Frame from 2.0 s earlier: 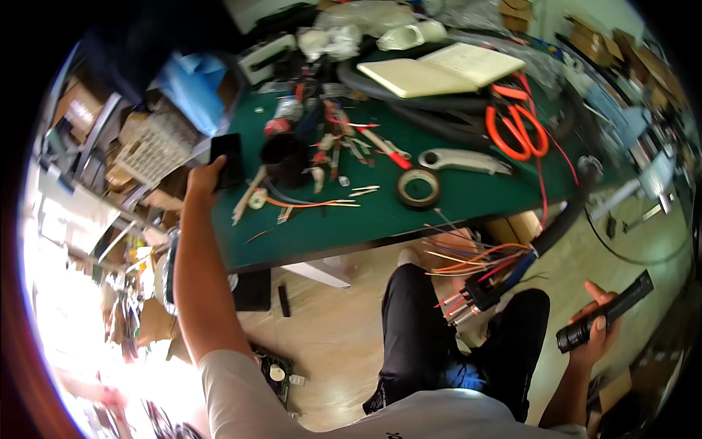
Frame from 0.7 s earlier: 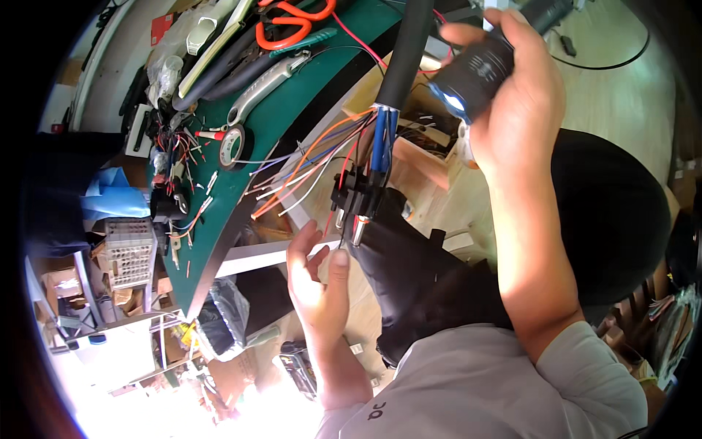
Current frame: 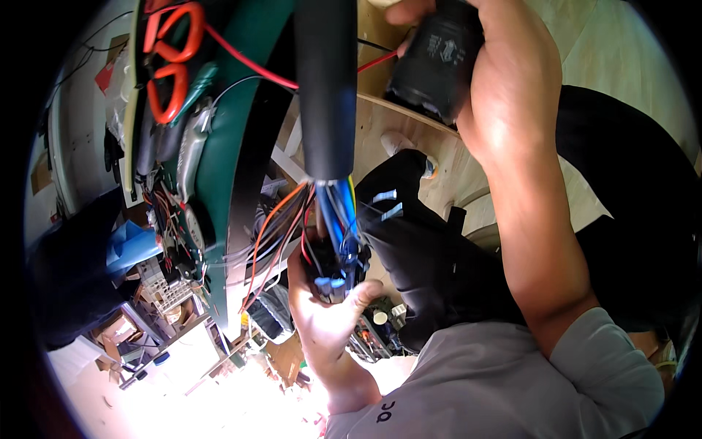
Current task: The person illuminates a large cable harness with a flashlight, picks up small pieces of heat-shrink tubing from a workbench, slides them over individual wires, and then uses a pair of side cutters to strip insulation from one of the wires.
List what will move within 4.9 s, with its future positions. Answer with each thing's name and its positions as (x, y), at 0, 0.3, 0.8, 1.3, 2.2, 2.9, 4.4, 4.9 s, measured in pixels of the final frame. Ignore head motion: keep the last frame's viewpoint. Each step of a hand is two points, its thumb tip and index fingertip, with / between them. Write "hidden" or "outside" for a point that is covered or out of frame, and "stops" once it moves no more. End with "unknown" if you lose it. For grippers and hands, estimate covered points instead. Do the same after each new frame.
black flashlight: (441, 53) (409, 92) (392, 80) (262, 90) (418, 96) (401, 95) (382, 97) (402, 95)
thick black cable harness with connector: (328, 159) (322, 163) (324, 168) (204, 192) (287, 181) (265, 191) (259, 207) (308, 158)
left hand: (386, 286)/(315, 233) (386, 283)/(304, 247) (373, 294)/(304, 252) (269, 322)/(201, 274) (359, 311)/(288, 257) (343, 300)/(269, 268) (326, 305)/(280, 267) (364, 281)/(322, 240)
right hand: outside (429, 30)/(406, 42) (353, 110)/(350, 76) (227, 170)/(220, 124) (367, 104)/(384, 88) (345, 139)/(371, 104) (330, 149)/(355, 104) (345, 144)/(359, 111)

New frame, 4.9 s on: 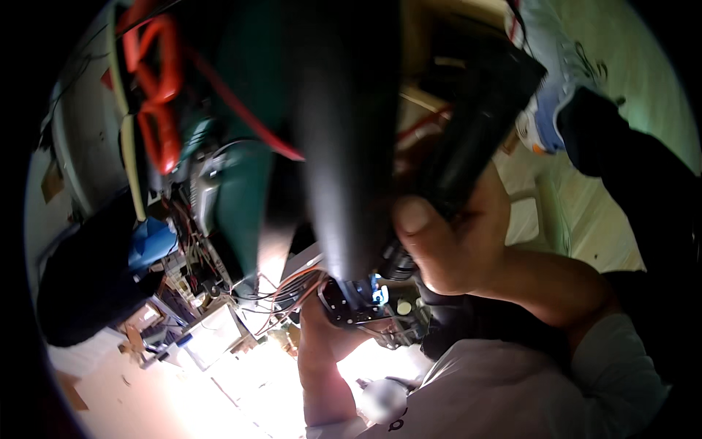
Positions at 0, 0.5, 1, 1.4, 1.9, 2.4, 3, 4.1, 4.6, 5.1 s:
black flashlight: (466, 148) (505, 115) (509, 98) (511, 103) (508, 104) (511, 100) hidden (468, 159) (405, 112) (422, 137)
thick black cable harness with connector: (349, 236) (388, 221) (394, 218) stops
left hand: (395, 323)/(353, 273) (393, 324)/(342, 279) (186, 294)/(180, 291) (188, 273)/(174, 269) (198, 263)/(179, 255) (177, 258)/(176, 252) (175, 269)/(178, 267) (179, 272)/(177, 270) (158, 287)/(158, 275) (156, 281)/(155, 274)
right hand: (393, 212)/(409, 159) (453, 157)/(445, 118) (461, 156)/(453, 130) (458, 163)/(451, 137) (453, 160)/(451, 143) (456, 159)/(453, 141) (466, 150)/(457, 123) (431, 149)/(429, 130) (363, 172)/(401, 152) (382, 191)/(419, 166)

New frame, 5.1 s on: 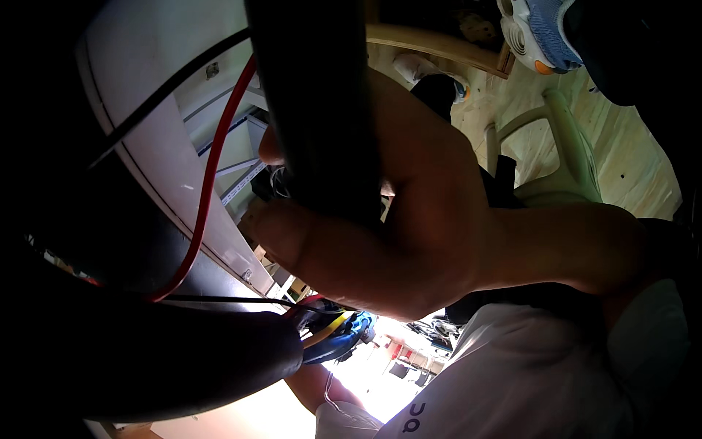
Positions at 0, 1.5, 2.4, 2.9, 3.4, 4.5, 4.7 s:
left hand: (178, 313)/(177, 306) (221, 302)/(207, 305) (214, 291)/(212, 287) (219, 293)/(217, 286) (216, 295)/(202, 301) (218, 292)/(211, 301) (219, 296)/(214, 301)
right hand: (277, 224)/(331, 156) (372, 131)/(360, 106) (395, 85)/(375, 53) (403, 75)/(381, 43) (409, 75)/(396, 51) (422, 55)/(403, 35) (413, 62)/(397, 50)

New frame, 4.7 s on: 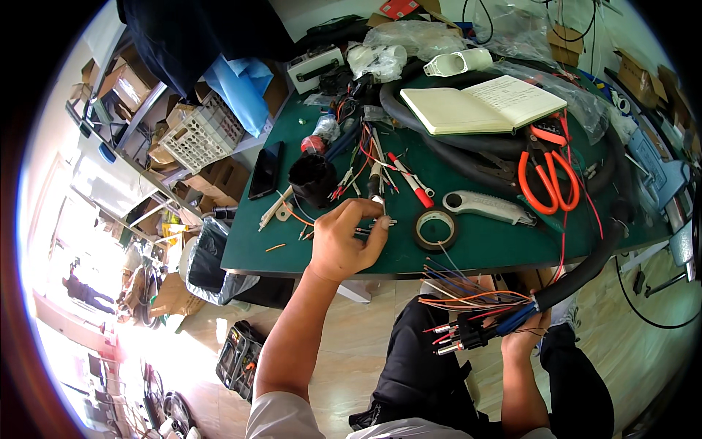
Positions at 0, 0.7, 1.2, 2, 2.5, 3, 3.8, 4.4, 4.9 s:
left hand: (381, 217)/(375, 209) (328, 208)/(330, 192) (337, 194)/(336, 186) (351, 193)/(339, 195) (340, 189)/(332, 190) (328, 182)/(325, 181) (298, 145)/(295, 143) (316, 186)/(330, 177) (320, 176)/(329, 169)
right hand: (537, 300)/(533, 294) (538, 301)/(536, 294) (536, 287)/(535, 278) (538, 293)/(541, 276) (540, 293)/(536, 281) (544, 293)/(540, 278) (530, 298)/(530, 289) stops

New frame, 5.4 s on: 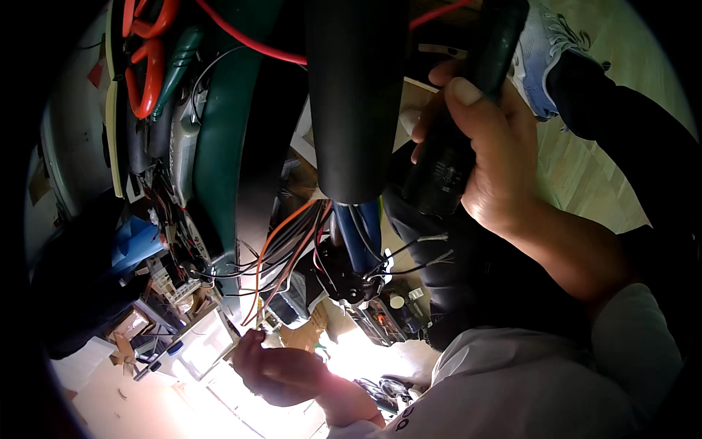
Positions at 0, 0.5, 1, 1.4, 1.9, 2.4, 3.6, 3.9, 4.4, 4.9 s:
black flashlight: (466, 115) (481, 81) (503, 67) (486, 86) (529, 133) (547, 106) (521, 85) (520, 84) (512, 85) (493, 90)
thick black cable harness with connector: (353, 170) (313, 184) (373, 195) (397, 179) (405, 172) (381, 181) (335, 188) (313, 186) (289, 197) (290, 200)
left hand: (251, 356)/(250, 335) (394, 301)/(306, 269) (405, 290)/(328, 252) (417, 294)/(324, 244) (410, 307)/(334, 250) (399, 299)/(329, 251) (392, 297)/(311, 257) (393, 292)/(307, 255) (374, 295)/(286, 264) (383, 292)/(289, 259)
right hand: (458, 75)/(428, 70) (456, 106)/(426, 60) (456, 102)/(444, 59) (503, 99)/(457, 40) (619, 150)/(507, 18) (601, 122)/(504, 24) (486, 121)/(451, 39) (475, 120)/(450, 48) (453, 113)/(453, 50) (443, 140)/(440, 77)

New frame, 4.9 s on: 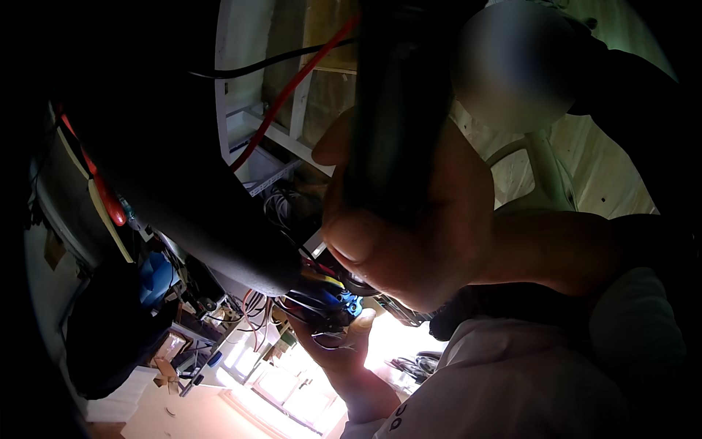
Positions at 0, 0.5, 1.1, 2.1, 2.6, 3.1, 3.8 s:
black flashlight: (395, 126) (405, 153) (412, 143) (414, 214) (355, 345) (336, 358) (354, 356)
thick black cable harness with connector: (252, 258) (302, 236) (290, 233) (322, 220) (372, 200) (367, 205) (380, 197)
left hand: (367, 305)/(283, 283) (383, 317)/(332, 267) (386, 312)/(337, 262) (378, 313)/(336, 267) (385, 317)/(336, 265) (376, 335)/(334, 261) (375, 323)/(324, 267)
right hand: (327, 222)/(331, 130) (348, 244)/(333, 121) (345, 227)/(335, 103) (405, 296)/(338, 87) outside/(210, 20) outside/(197, 47) outside/(189, 51)

